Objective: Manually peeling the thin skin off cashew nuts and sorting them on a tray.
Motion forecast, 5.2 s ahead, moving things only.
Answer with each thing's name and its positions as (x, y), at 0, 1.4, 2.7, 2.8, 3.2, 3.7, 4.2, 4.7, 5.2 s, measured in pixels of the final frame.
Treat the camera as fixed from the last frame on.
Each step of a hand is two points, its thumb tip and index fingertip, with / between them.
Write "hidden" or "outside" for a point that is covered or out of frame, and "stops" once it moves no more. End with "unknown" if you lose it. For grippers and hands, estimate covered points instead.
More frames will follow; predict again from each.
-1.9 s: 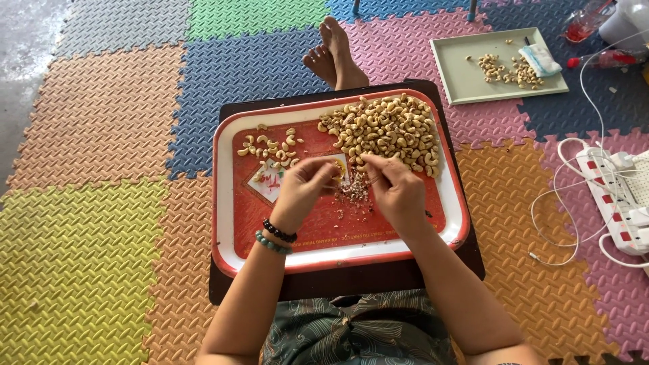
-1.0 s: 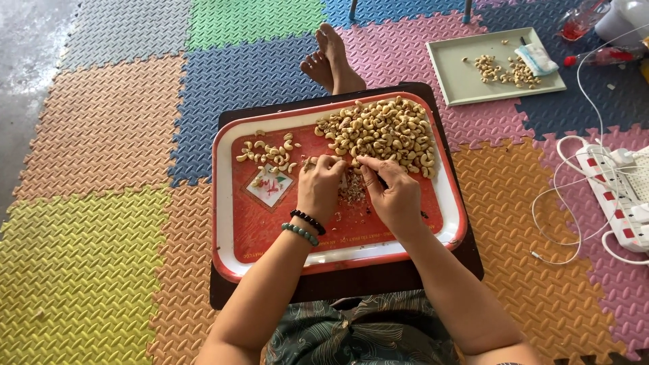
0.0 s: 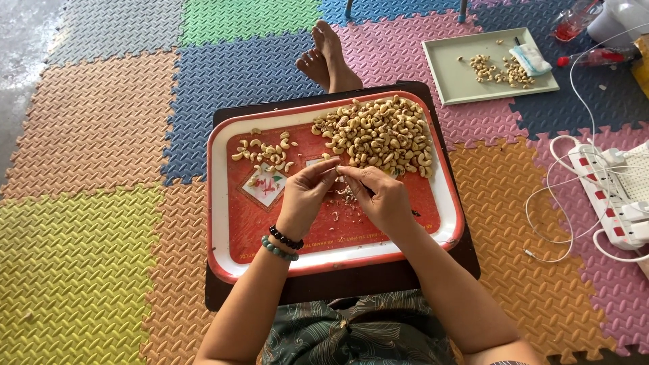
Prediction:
small black-handled knife: (374, 191) (374, 190) (372, 191) (372, 191) (374, 190) (371, 188) (370, 189) (372, 189) (386, 179)
cashew nut: (337, 168) (335, 167) (336, 170) (336, 169) (336, 169) (335, 166) (335, 166) (336, 167) (297, 140)
right hand: (344, 177)/(338, 169) (345, 177)/(339, 170) (346, 178)/(339, 174) (344, 177)/(337, 171) (346, 177)/(340, 172) (341, 176)/(337, 162) (340, 177)/(338, 164) (345, 174)/(338, 167) (367, 163)/(363, 154)

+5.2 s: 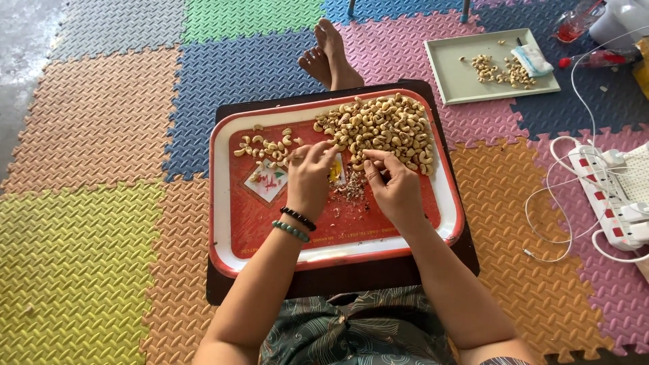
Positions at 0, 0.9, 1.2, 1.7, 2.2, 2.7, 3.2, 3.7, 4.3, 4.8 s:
small black-handled knife: (387, 177) (375, 185) (374, 184) (373, 187) (391, 190) (379, 181) (397, 168) (393, 169) (378, 186) (376, 184)
cashew nut: (329, 154) (338, 166) (339, 166) (340, 170) (339, 170) (338, 168) (306, 148) (276, 129) stops
cashew nut: hidden hidden hidden hidden hidden hidden hidden (358, 165) (343, 166) (344, 164)
left hand: (328, 159)/(336, 149) (332, 171)/(332, 159) (337, 173)/(336, 159) (344, 175)/(339, 164) (340, 172)/(339, 167) (333, 168)/(336, 161) (304, 145)/(301, 146) (356, 172)/(358, 168) (344, 171)/(342, 162) (336, 170)/(342, 160)
right hand: (369, 162)/(365, 153) (346, 173)/(340, 162) (346, 173)/(342, 159) (347, 175)/(341, 162) (353, 177)/(345, 166) (355, 168)/(347, 162) (381, 153)/(384, 132) (375, 161)/(378, 138) (351, 176)/(344, 164) (353, 179)/(348, 161)

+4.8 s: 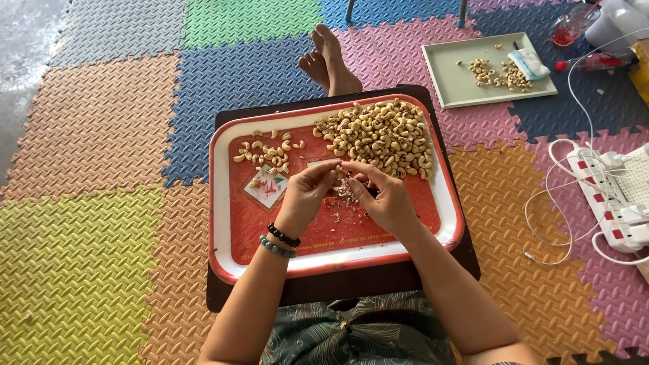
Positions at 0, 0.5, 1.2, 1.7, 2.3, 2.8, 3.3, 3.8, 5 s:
small black-handled knife: (372, 187) (370, 188) (386, 195) (371, 188) (385, 194) (380, 186) (405, 192) (390, 191) (374, 190)
cashew nut: (340, 167) (342, 172) (341, 174) (340, 170) (339, 172) (338, 171) (299, 184) (259, 198) (259, 198)
left hand: (332, 173)/(338, 163) (339, 179)/(342, 162) (343, 180)/(344, 168) (337, 177)/(340, 163) (339, 175)/(343, 170) (331, 166)/(339, 168) (297, 154)/(295, 144) (351, 186)/(354, 176) (342, 178)/(339, 165)
right hand: (349, 182)/(344, 164) (345, 183)/(342, 167) (350, 183)/(341, 174) (345, 182)/(344, 164) (348, 179)/(342, 170) (355, 172)/(350, 156) (372, 180)/(369, 150) (358, 182)/(359, 149) (347, 182)/(345, 165)

